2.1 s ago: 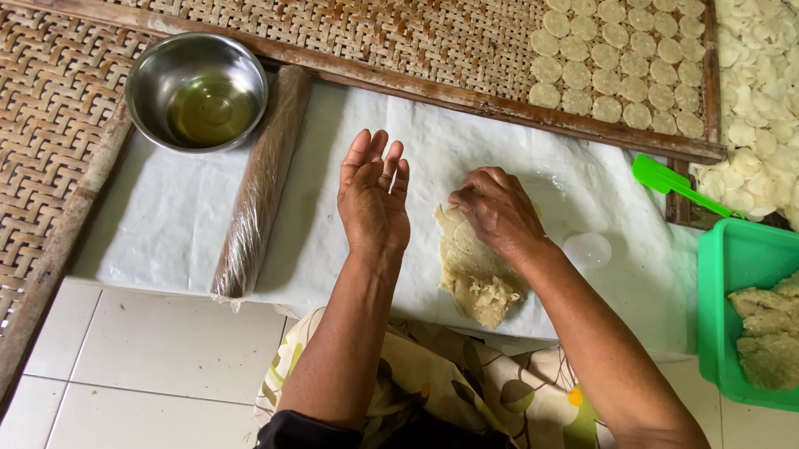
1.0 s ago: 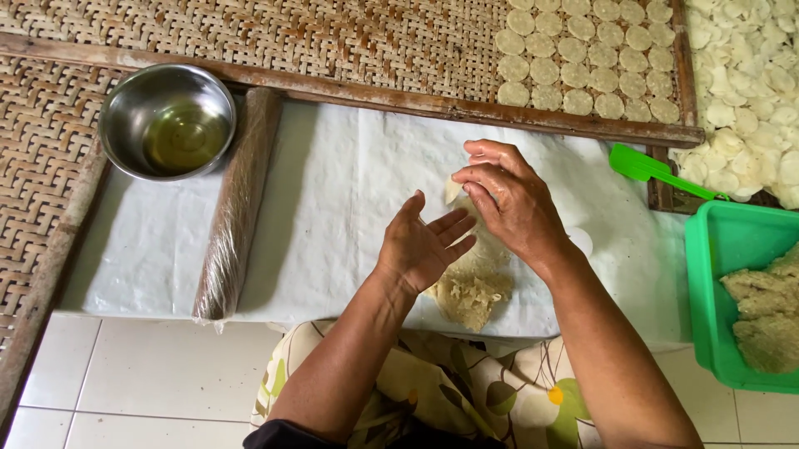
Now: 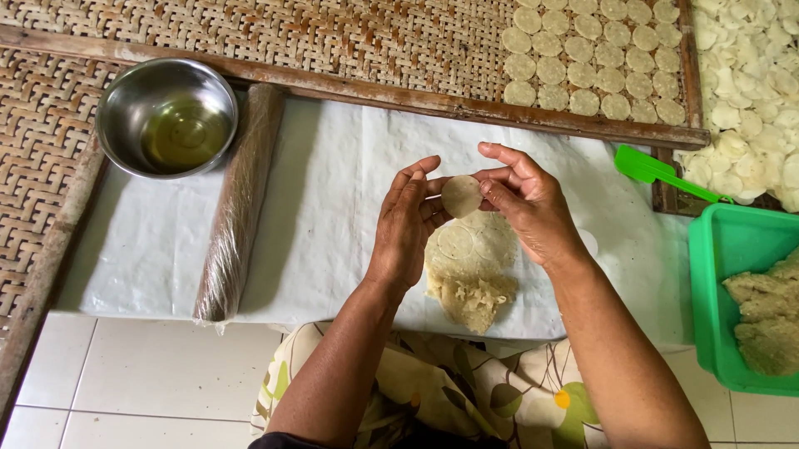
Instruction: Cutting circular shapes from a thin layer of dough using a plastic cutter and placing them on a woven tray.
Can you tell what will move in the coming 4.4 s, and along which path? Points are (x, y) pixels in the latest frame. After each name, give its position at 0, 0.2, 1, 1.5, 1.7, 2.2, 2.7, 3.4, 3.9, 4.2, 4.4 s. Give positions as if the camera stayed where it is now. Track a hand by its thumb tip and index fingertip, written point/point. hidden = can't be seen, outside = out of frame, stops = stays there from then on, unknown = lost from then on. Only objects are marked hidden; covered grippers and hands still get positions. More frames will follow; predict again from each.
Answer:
thin round dough disc: (461, 196) (465, 192) (470, 82) (495, 89) (492, 90) (492, 89) (485, 91) stops
thin round dough disc: (472, 212) (472, 212) (472, 212) (472, 212) (472, 212) (472, 212) (472, 212) (472, 212) (472, 212) (481, 223) (486, 220)
left hand: (417, 173)/(436, 160) (421, 173)/(428, 158) (405, 175)/(410, 151) (408, 175)/(413, 153) (408, 173)/(413, 154) (407, 171)/(419, 153) (376, 173)/(378, 150) (389, 184)/(390, 155) (396, 186)/(398, 157) (405, 188)/(410, 161) (430, 192)/(434, 166)
right hand: (482, 183)/(485, 146) (487, 181)/(489, 144) (492, 75)/(489, 50) (519, 83)/(514, 60) (526, 92)/(511, 62) (529, 87)/(504, 62) (526, 136)/(512, 114) (486, 212)/(464, 187) (480, 215)/(472, 207) (492, 216)/(483, 214) (496, 212)/(489, 209)

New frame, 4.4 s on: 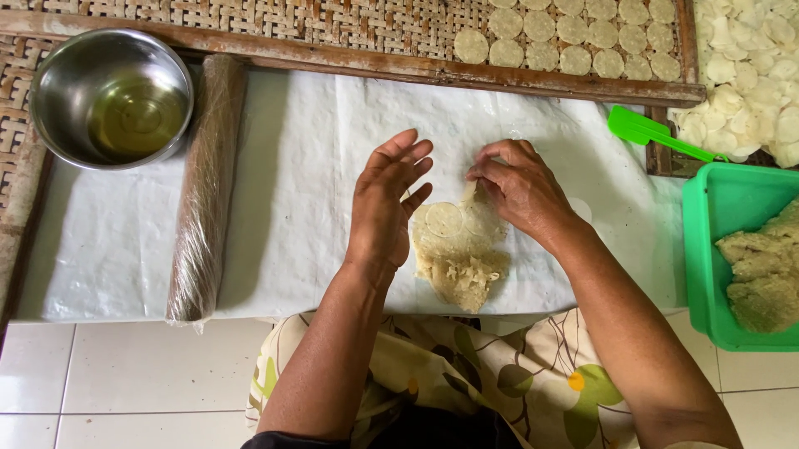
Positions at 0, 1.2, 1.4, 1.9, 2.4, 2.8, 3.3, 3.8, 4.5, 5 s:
thin round dough disc: (472, 190) (453, 178) (453, 178) (453, 178) (453, 178) (453, 178) (453, 178) (449, 182) (444, 187) (448, 171)
left hand: (411, 162)/(414, 132) (413, 169)/(420, 121) (416, 168)/(420, 123) (421, 167)/(421, 124) (422, 165)/(420, 123) (422, 166)/(418, 123) (408, 159)/(406, 118) (411, 160)/(406, 115) (415, 162)/(412, 119) (415, 161)/(413, 119)
right hand: (482, 181)/(474, 177) (448, 196)/(454, 194) (461, 201)/(466, 197) (496, 262)/(492, 255) (490, 273)/(491, 272) (493, 275)/(496, 269) (492, 193)/(485, 188) (456, 192)/(460, 183) (467, 180)/(460, 179) (475, 166)/(474, 147)

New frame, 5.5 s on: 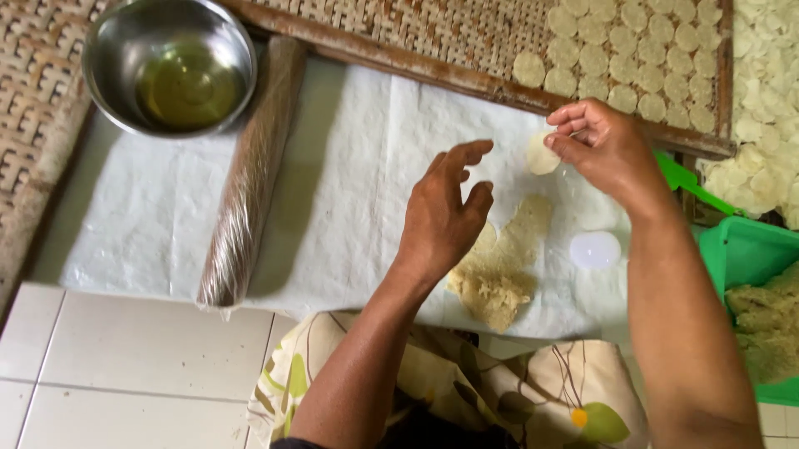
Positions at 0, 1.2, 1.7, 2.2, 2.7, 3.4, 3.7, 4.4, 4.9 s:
thin round dough disc: (542, 152) (531, 26) (531, 27) (527, 32) (538, 32) stops
left hand: (481, 193)/(485, 148) (487, 191)/(492, 155) (487, 191)/(492, 148) (484, 188)/(489, 145) (455, 174)/(468, 125) (447, 186)/(468, 138) (455, 190)/(475, 145) (460, 192)/(479, 150) (463, 194)/(482, 152)
right hand: (554, 145)/(555, 123) (554, 29)/(550, 11) (559, 23)/(550, 10) (552, 32)/(546, 24) unknown

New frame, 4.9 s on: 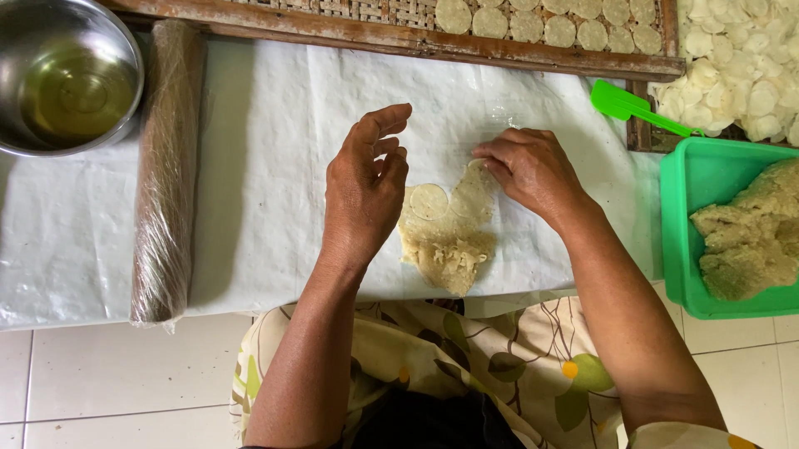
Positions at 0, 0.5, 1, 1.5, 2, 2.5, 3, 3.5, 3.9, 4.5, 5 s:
thin round dough disc: (478, 172) (498, 165) (477, 167) (455, 133) (443, 125) (460, 133) (492, 68) outside outside outside outside
left hand: (395, 157)/(407, 109) (403, 160)/(414, 113) (430, 167)/(456, 171) (397, 129)/(409, 97) (389, 120)/(398, 69) (409, 130)/(416, 81) (430, 124)/(414, 89) (425, 130)/(433, 92) (432, 143)/(442, 101) (435, 143)/(444, 100) (391, 130)/(390, 94)
right hand: (487, 165)/(481, 157) (518, 162)/(510, 151) (502, 164)/(491, 153) (498, 174)/(472, 143) (475, 166)/(478, 93) (497, 140)/(497, 86) (527, 44)/outside outside outside outside outside

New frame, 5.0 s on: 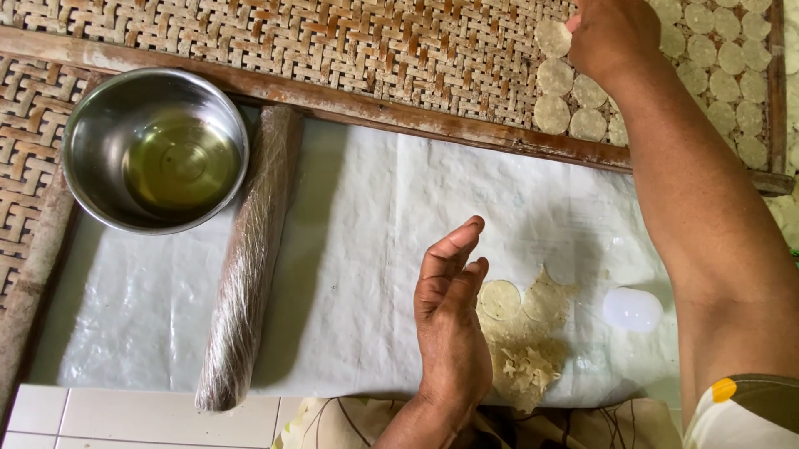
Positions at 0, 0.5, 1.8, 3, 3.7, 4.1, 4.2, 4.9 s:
left hand: (475, 273)/(479, 237) (421, 263)/(417, 221) (412, 261)/(407, 214) (417, 257)/(413, 211) (424, 259)/(418, 211) (426, 258)/(418, 210) (422, 257)/(416, 212) (421, 251)/(411, 209)
right hand: (592, 41)/(576, 20) (643, 143)/(627, 99) (483, 337)/(456, 293) (492, 293)/(461, 259) (563, 396)/(536, 351) (588, 387)/(572, 333) (589, 374)/(581, 318) (566, 379)/(552, 329)

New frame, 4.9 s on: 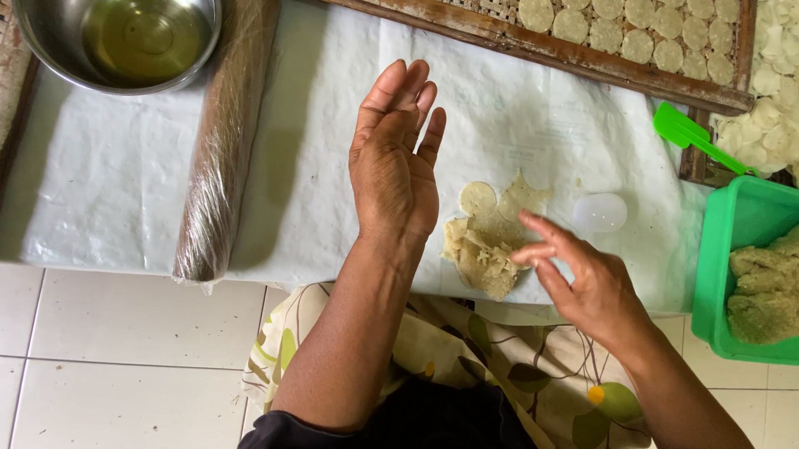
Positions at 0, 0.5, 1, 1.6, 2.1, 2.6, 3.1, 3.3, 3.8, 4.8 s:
thin round dough disc: (478, 198) (478, 198) (478, 198) (468, 206) (488, 200) (534, 173) (529, 141) (531, 129) (547, 165) outside
left hand: (409, 114)/(401, 69) (410, 114)/(402, 67) (411, 113)/(404, 66) (408, 114)/(403, 70) (423, 118)/(424, 74) (481, 167)/(463, 171) (471, 130)/(478, 107) (491, 117)/(503, 86) (549, 143)/(561, 121) (548, 160)/(553, 131)
right hand: (534, 263)/(526, 217) (508, 285)/(519, 210) (499, 196)/(477, 167) (474, 202)/(457, 183) (498, 199)/(493, 195) (551, 170)/(542, 163) (569, 184)/(569, 136) (583, 181)/(597, 106) (585, 164)/(586, 107) outside

